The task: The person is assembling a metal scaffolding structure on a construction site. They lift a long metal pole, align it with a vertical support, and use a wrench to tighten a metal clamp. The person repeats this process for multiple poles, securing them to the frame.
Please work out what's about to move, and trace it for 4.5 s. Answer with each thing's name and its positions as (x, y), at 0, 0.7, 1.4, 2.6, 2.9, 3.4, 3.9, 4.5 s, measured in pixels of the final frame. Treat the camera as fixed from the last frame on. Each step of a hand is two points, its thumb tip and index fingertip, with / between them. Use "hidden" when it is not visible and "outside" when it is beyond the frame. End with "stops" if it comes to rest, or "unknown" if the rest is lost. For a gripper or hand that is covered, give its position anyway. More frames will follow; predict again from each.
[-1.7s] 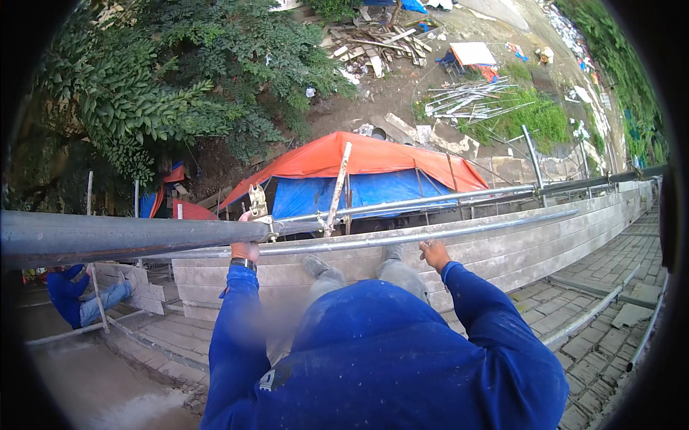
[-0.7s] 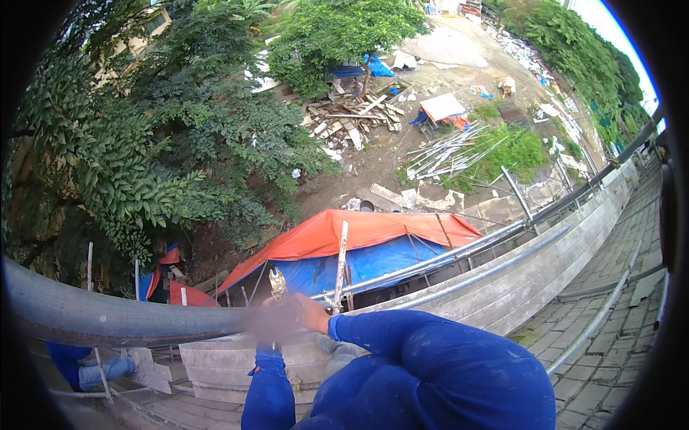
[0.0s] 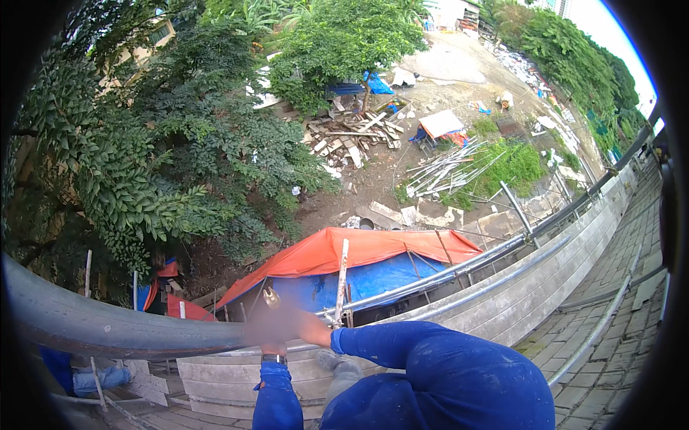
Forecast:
brass scaffold clamp: (273, 304) (268, 306) (281, 307) (263, 314) (263, 313) (265, 313) (273, 308) (274, 304)
metal wrench: hidden hidden (293, 326) (284, 317) (285, 315) (312, 349) (290, 339) (286, 337)
left hand: (258, 318)/(272, 315) (259, 313)/(273, 315) (247, 308)/(264, 316) (239, 308)/(248, 308) (239, 307)/(247, 306) (242, 306)/(253, 311) (226, 313)/(243, 308) (228, 311)/(244, 308)
right hand: (289, 318)/(288, 319) (290, 319)/(290, 320) (285, 329)/(285, 327) (274, 319)/(278, 324) (274, 318)/(277, 322) (288, 344)/(295, 344) (272, 342)/(275, 351) (268, 341)/(270, 346)

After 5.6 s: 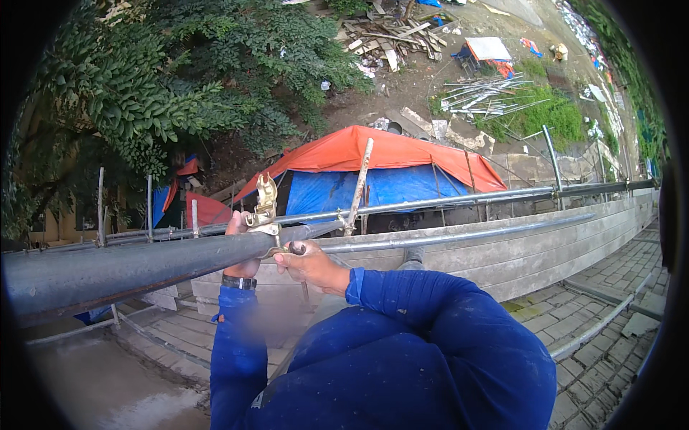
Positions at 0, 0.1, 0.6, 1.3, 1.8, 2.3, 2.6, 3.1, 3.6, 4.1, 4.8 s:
metal wrench: (300, 263) (301, 262) (303, 267) (339, 264) (362, 243) (367, 283) (332, 265) (337, 255) (307, 251) stops
left hand: (233, 212)/(253, 218) (233, 212)/(252, 218) (235, 214)/(256, 215) (241, 223)/(259, 212) (326, 257)/(341, 256) (307, 269)/(321, 260) (300, 265)/(309, 258) (313, 252)/(324, 247) (288, 249)/(300, 245) (284, 257)/(296, 253) (287, 254)/(296, 254)
right hand: (276, 255)/(279, 259) (276, 254)/(279, 260) (279, 255)/(281, 258) (314, 247)/(318, 253) (352, 232)/(361, 241) (353, 314)/(349, 300) (359, 272)/(346, 264) (349, 262)/(345, 255) (345, 251)/(347, 245) (342, 254)/(345, 247) (345, 259)/(341, 251)

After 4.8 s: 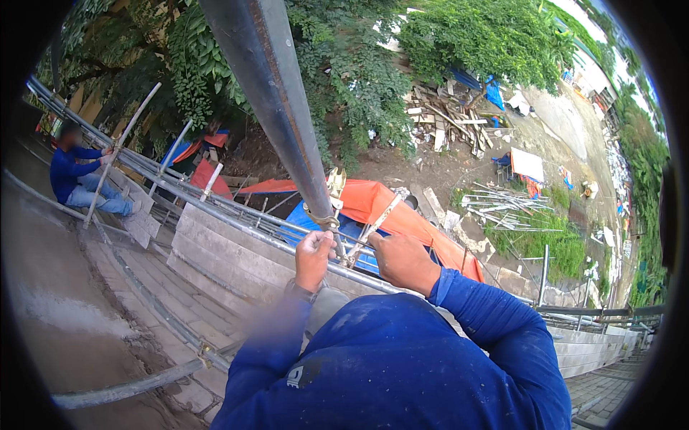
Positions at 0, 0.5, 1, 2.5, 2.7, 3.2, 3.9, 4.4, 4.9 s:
left hand: (328, 233)/(332, 238) (326, 226)/(335, 231) (335, 230)/(334, 232) (322, 229)/(336, 234) (324, 228)/(337, 234) (335, 235)/(332, 236) (331, 230)/(342, 237) (341, 228)/(347, 236) (339, 234)/(335, 237)
right hand: (382, 254)/(380, 247) (364, 247)/(368, 246) (359, 251)/(360, 247) (378, 256)/(369, 245) (383, 254)/(376, 245) (348, 254)/(345, 247) (385, 257)/(375, 246) (382, 251)/(377, 248) (350, 249)/(343, 246)

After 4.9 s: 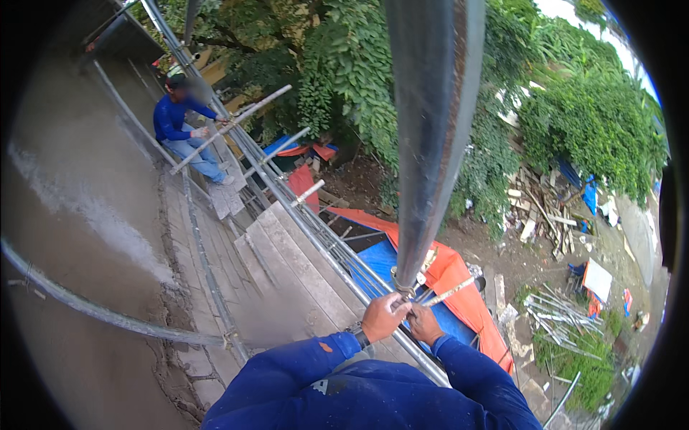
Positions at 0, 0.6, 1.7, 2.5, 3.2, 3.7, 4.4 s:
metal wrench: (410, 310) (424, 317) (412, 311) (424, 314) (425, 312) (413, 310) (428, 318)
right hand: (410, 317)/(405, 312) (435, 334)/(430, 324) (413, 315)/(411, 310) (441, 337)/(437, 325) (443, 332)/(443, 324) (411, 315)/(411, 311) (441, 335)/(437, 325)

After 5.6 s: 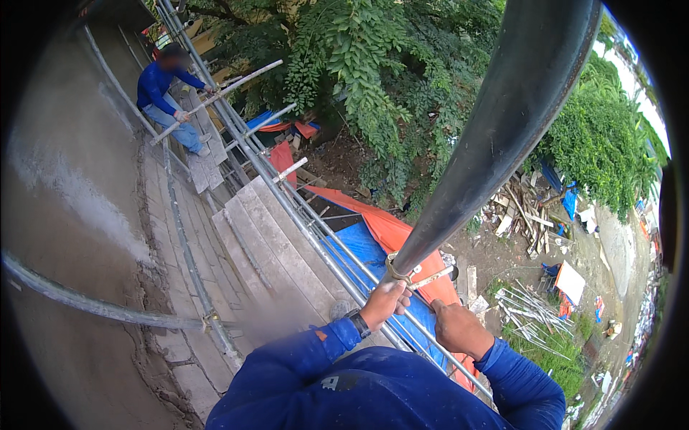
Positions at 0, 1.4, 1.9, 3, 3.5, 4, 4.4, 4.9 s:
metal wrench: (423, 300) (422, 306) (421, 297) (410, 289) (409, 288) (409, 289) (410, 292) (395, 291)
left hand: (403, 281)/(409, 295) (400, 282)/(403, 293) (404, 279)/(409, 290) (406, 283)/(405, 286) (401, 286)/(401, 287) (382, 277)/(383, 274) (417, 271)/(405, 224) (427, 263)/(422, 238)
right hand: (441, 322)/(440, 314) (436, 323)/(431, 315) (438, 323)/(436, 315) (414, 305)/(414, 304) (414, 304)/(414, 303) (415, 307)/(412, 305) (415, 309)/(412, 309) (402, 313)/(402, 310)

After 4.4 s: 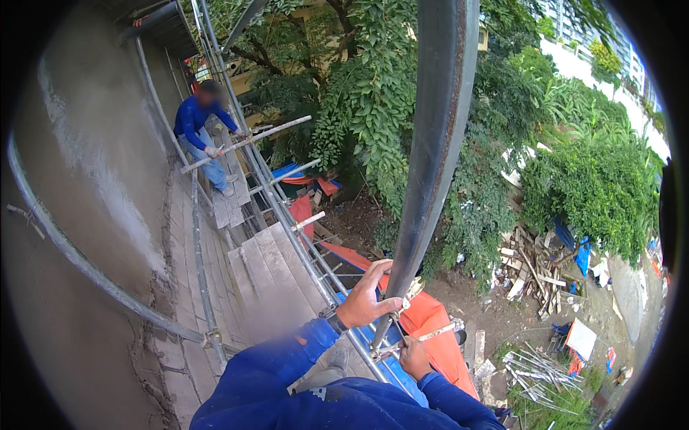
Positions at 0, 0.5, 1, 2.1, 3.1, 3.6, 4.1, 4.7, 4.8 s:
metal wrench: (402, 332) (388, 331) (391, 334) (382, 330) (367, 313) (381, 322) (399, 333) (387, 335) (381, 332)
left hand: (400, 300)/(393, 262) (408, 292)/(405, 272) (395, 301)/(390, 271) (366, 314)/(361, 285) (361, 314)/(358, 295) (365, 311)/(371, 285) (372, 322)/(373, 297) (369, 314)/(364, 302) (371, 312)/(365, 301)
right hand: (405, 348)/(403, 348) (393, 351)/(393, 349) (394, 357)/(393, 355) (394, 351)/(392, 347) (371, 329)/(370, 326) (386, 342)/(388, 335) (410, 350)/(412, 351) (401, 359)/(401, 355) (392, 351)/(393, 349)

